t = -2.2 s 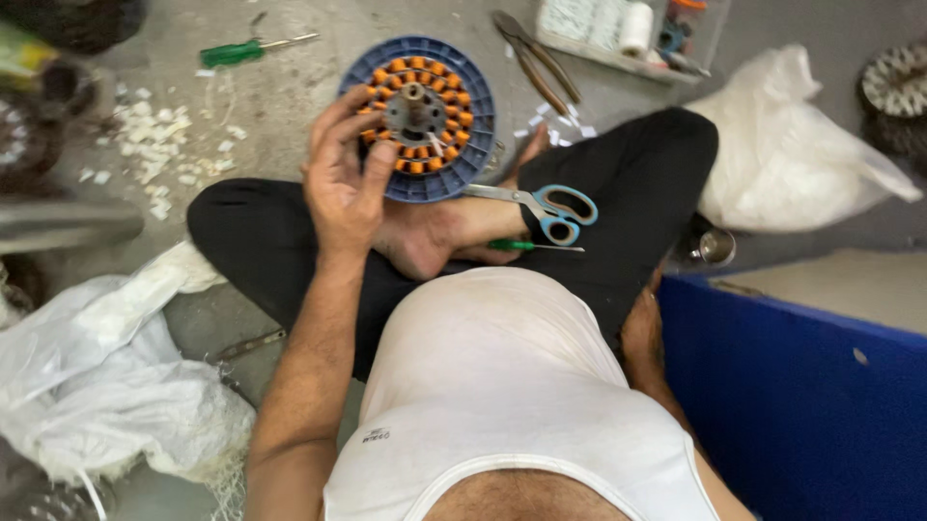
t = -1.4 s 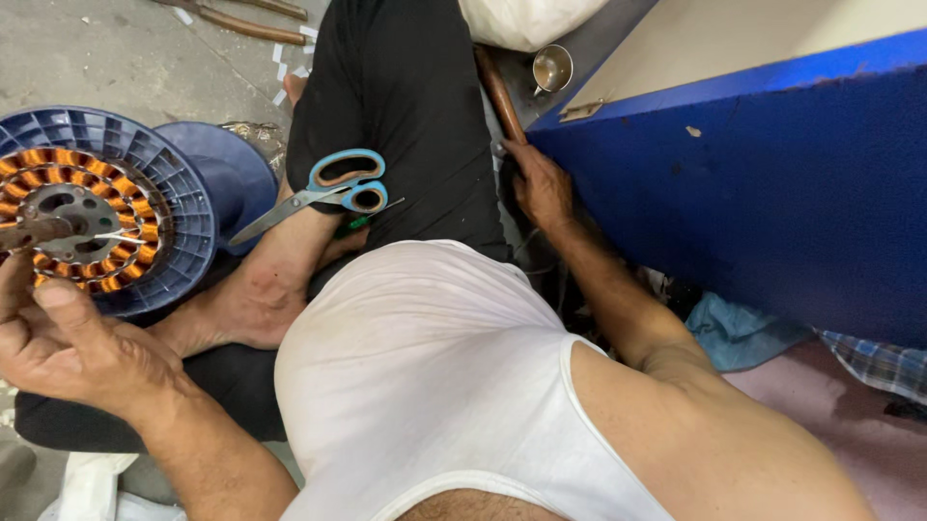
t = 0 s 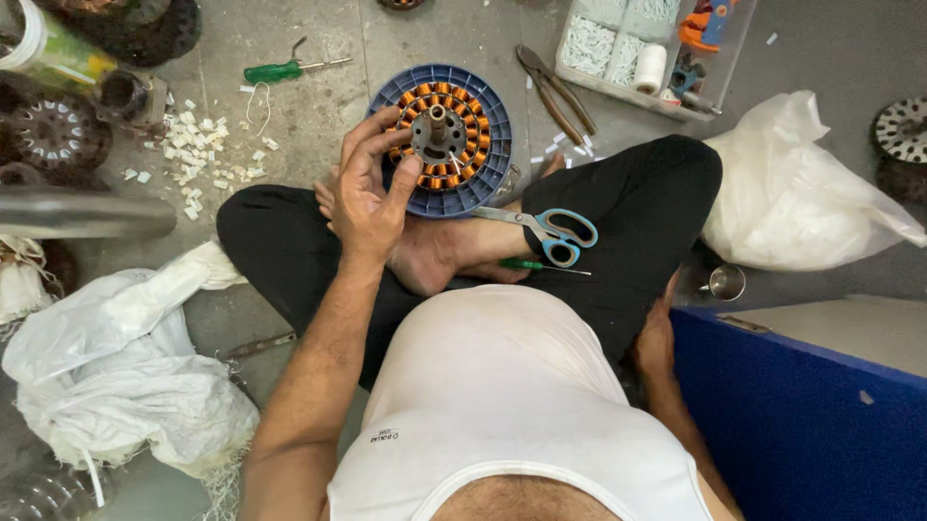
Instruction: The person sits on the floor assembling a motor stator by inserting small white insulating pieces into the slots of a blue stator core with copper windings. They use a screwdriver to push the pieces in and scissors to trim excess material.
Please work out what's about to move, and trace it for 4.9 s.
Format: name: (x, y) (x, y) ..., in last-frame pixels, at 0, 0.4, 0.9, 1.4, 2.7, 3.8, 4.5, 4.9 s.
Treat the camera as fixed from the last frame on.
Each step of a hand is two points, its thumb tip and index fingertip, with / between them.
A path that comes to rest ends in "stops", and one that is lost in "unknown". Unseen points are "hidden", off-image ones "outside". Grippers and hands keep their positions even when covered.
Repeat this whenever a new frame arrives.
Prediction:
small white insulating paper piece: hidden (670, 267) (494, 266) (488, 263) hidden (519, 221) (465, 182) (460, 183)
left hand: (416, 161)/(407, 134) (458, 252)/(454, 234) (481, 268)/(487, 248) (478, 285)/(478, 247) outside (461, 216)/(402, 110) (455, 172)/(413, 145) (452, 174)/(414, 138)
right hand: (652, 308)/(670, 278) (675, 281)/(702, 249) (507, 273)/(524, 197) (499, 273)/(502, 246) (703, 498)/(679, 495) (532, 227)/(537, 226) (475, 184)/(487, 183) (470, 186)/(480, 181)

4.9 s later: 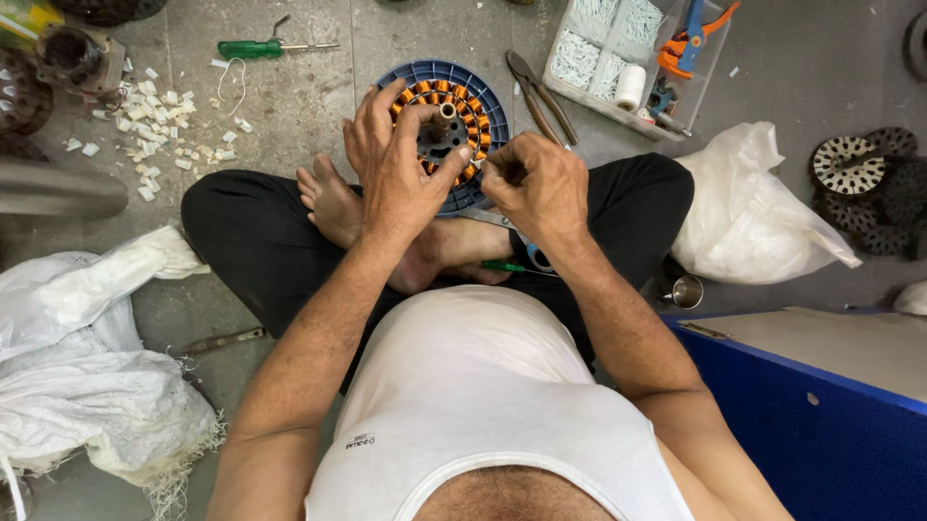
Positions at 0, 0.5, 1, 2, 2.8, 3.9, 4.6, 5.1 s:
left hand: (468, 155)/(436, 114) (470, 152)/(436, 112) (473, 150)/(438, 114) outside (328, 437)/(340, 423) (461, 236)/(389, 127) (448, 246)/(390, 119) (429, 215)/(366, 120)
right hand: (489, 169)/(499, 166) (475, 169)/(494, 163) (486, 179)/(472, 160) (533, 231)/(533, 214) (511, 184)/(512, 165) (581, 136)/(586, 120) (666, 27)/(667, 16) (709, 23)/outside

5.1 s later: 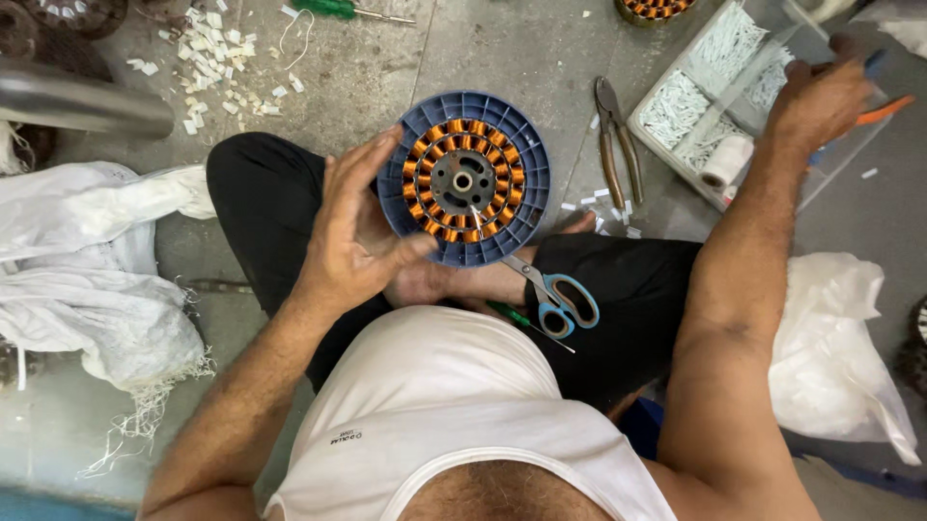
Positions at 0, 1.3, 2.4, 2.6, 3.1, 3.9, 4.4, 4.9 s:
blue-handled scissors: (542, 285) (542, 285) (548, 260) (542, 259) (619, 289) (601, 330) (601, 300) (569, 384)
thin white insulating sleeve: hidden (530, 244) (521, 252) (519, 253) (525, 261) (517, 257) stops
left hand: (437, 246)/(389, 140) (518, 259)/(525, 226) (506, 262)/(516, 250) (504, 262)/(513, 248) (515, 272)/(521, 258) (539, 297)/(542, 283) (500, 266)/(510, 237) (501, 261)/(494, 240)
right hand: (806, 75)/(844, 42) (590, 232)/(594, 181) (566, 278)/(565, 244) (558, 272)/(556, 236) (595, 335)/(630, 261) (559, 358)/(604, 288) (591, 349)/(602, 285) (530, 277)/(529, 248)

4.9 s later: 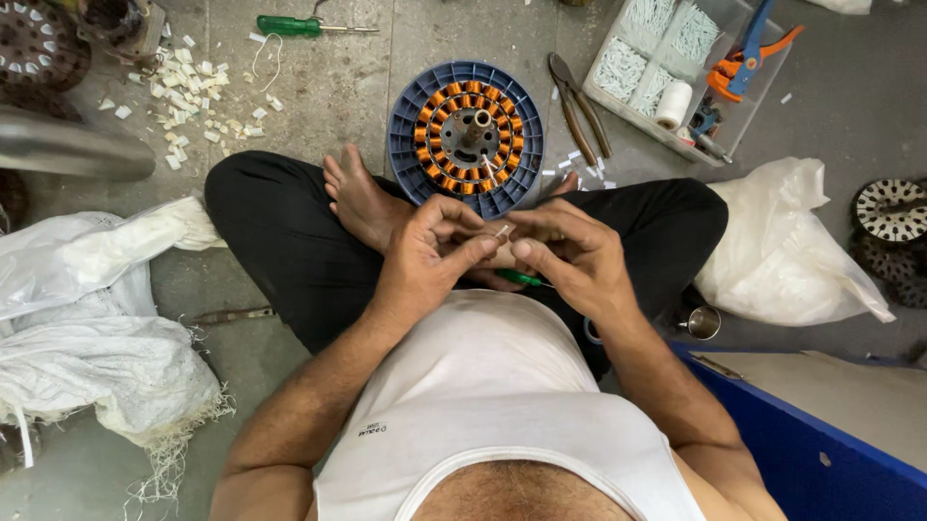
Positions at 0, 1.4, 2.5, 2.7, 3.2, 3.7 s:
left hand: (489, 241)/(479, 223) (480, 254)/(477, 233) (466, 165)/(462, 154) stops
right hand: (519, 247)/(513, 223) (465, 171)/(478, 152) (478, 142)/(476, 121) (475, 138)/(476, 113) (475, 141)/(480, 123) (473, 142)/(478, 124)

